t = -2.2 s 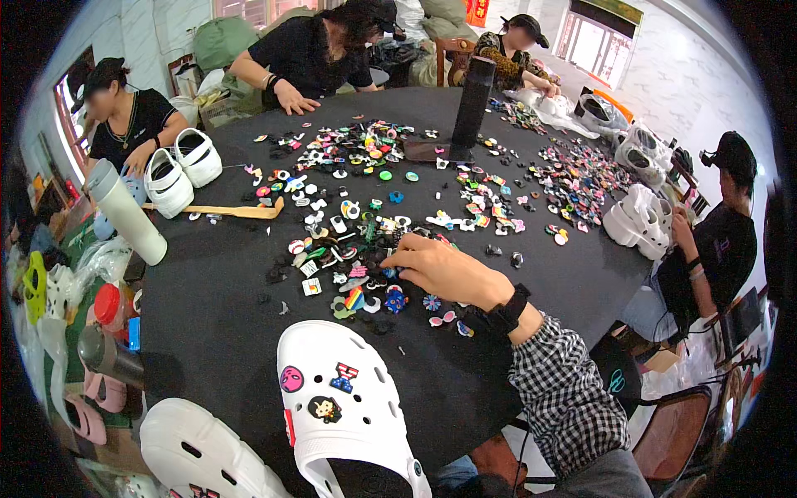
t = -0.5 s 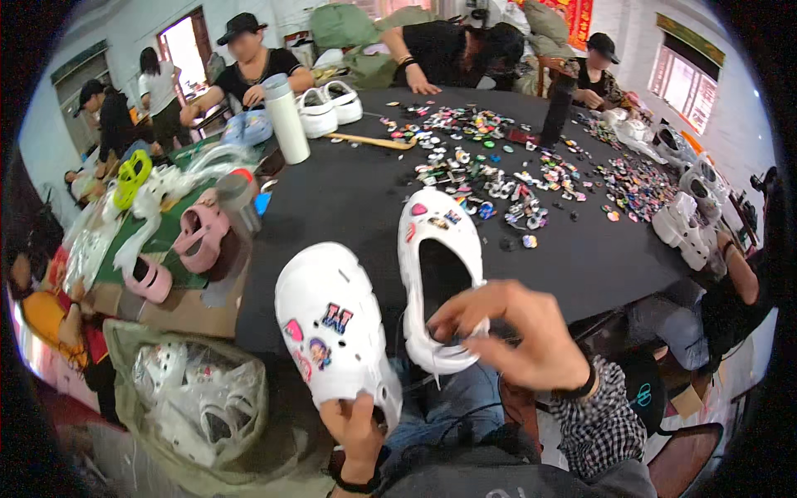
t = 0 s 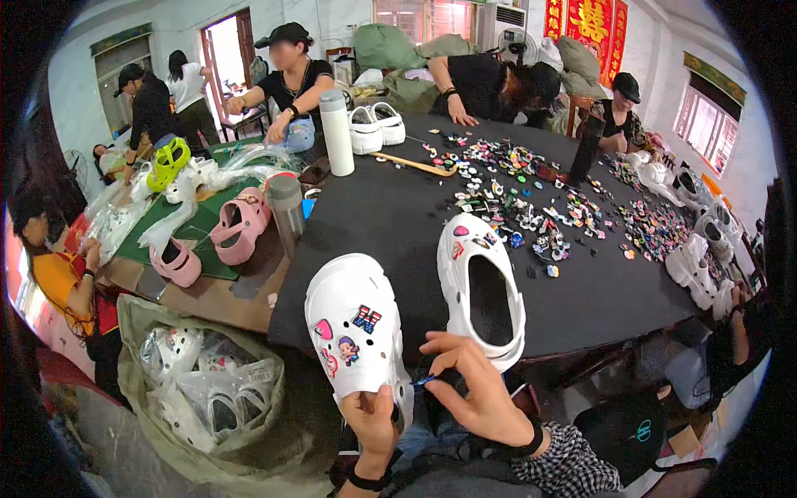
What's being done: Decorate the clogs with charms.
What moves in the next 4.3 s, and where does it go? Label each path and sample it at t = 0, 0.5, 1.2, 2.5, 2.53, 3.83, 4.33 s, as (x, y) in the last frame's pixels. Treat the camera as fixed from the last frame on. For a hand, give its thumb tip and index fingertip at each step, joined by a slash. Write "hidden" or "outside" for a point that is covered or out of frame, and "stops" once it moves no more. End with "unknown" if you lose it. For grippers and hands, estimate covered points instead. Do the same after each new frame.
white clog with purple-haired figure charm: (356, 336) (376, 333) (407, 331) (404, 328) (402, 328) (380, 331) (372, 330)
small blue charm: (423, 381) (424, 365) (435, 380) hidden hidden hidden hidden
left hand: (383, 387)/(370, 367) (411, 391)/(392, 368) (423, 404)/(408, 376) (409, 394)/(402, 377) (406, 393)/(399, 376) (392, 393)/(369, 374) (388, 386)/(375, 367)
right hand: (432, 382)/(440, 365) (428, 372)/(432, 356) (436, 385)/(438, 372) (409, 384)/(464, 285) (406, 383)/(464, 287) (383, 377)/(437, 293) (384, 374)/(430, 291)

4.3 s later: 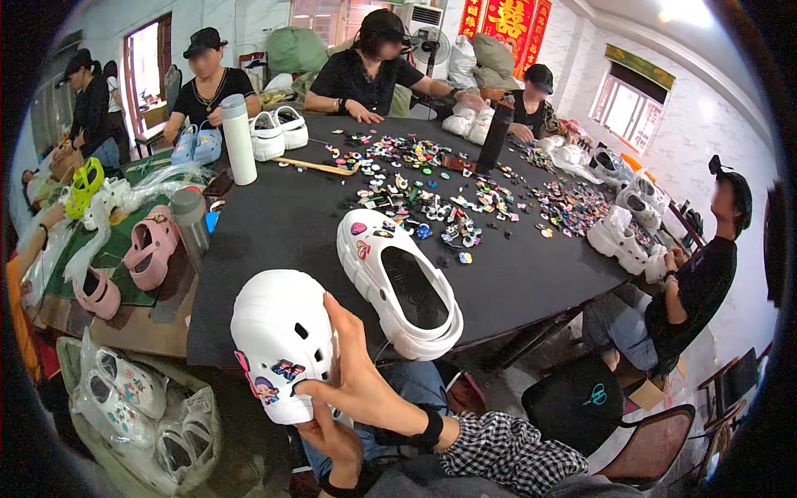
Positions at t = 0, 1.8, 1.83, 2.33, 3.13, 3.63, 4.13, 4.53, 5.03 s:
white clog with purple-haired figure charm: (284, 342) (264, 317) (265, 316) (247, 293) (239, 297) stops
white clog with round pink charm: (398, 283) (402, 281) (405, 284) (346, 312) (347, 313) (348, 314) (351, 315) (351, 315) (358, 315)
small blue charm: hidden (291, 322) (293, 324) (269, 258) (262, 253) stops
rounded blue charm: hidden hidden hidden (445, 260) (445, 260) (445, 260) (444, 261) (453, 257) (462, 256)
left hand: (315, 398)/(297, 380) (290, 353)/(275, 336) (289, 352)/(274, 334) (245, 319)/(228, 298) (351, 350)/(340, 309) (352, 342)/(330, 304) (356, 352)/(328, 313) (356, 351)/(326, 314) (378, 350)/(357, 323)
right hand: (303, 387)/(331, 295) (422, 371)/(412, 361) (418, 376)/(408, 365) (351, 409)/(333, 396) (351, 419)/(329, 405) (434, 326)/(433, 313) (443, 267)/(444, 257) (460, 252)/(454, 251) (468, 254)/(464, 251)

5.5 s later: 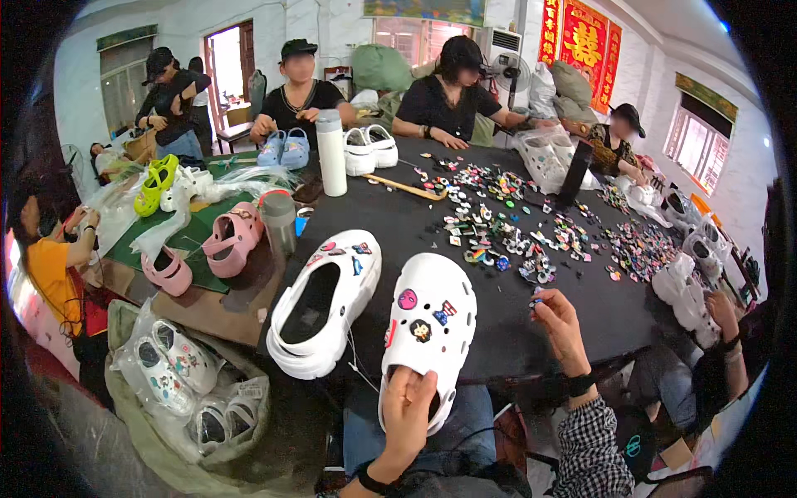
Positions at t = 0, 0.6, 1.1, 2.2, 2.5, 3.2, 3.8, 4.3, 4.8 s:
white clog with round pink charm: (428, 336) (430, 340) (431, 339) (424, 337) (425, 340) (426, 338) (431, 335) (407, 306) (394, 300)
rounded blue charm: (537, 303) (452, 359) (447, 359) hidden hidden (440, 358) (447, 330) (430, 276) (418, 273)
left hand: (433, 377)/(427, 356) (430, 383)/(425, 358) (437, 382)/(435, 367) (429, 387)/(429, 374) (429, 390)/(428, 380) (425, 387)/(415, 357) (416, 397)/(407, 355) (317, 395)/(305, 369) (334, 379)/(271, 357)
right hand: (537, 305)/(533, 300) (451, 368)/(456, 356) (458, 365)/(462, 352) (444, 360)/(456, 259) (442, 362)/(459, 262) (433, 408)/(461, 359) (398, 439)/(410, 395) (387, 382)/(410, 337) (369, 383)/(369, 331)

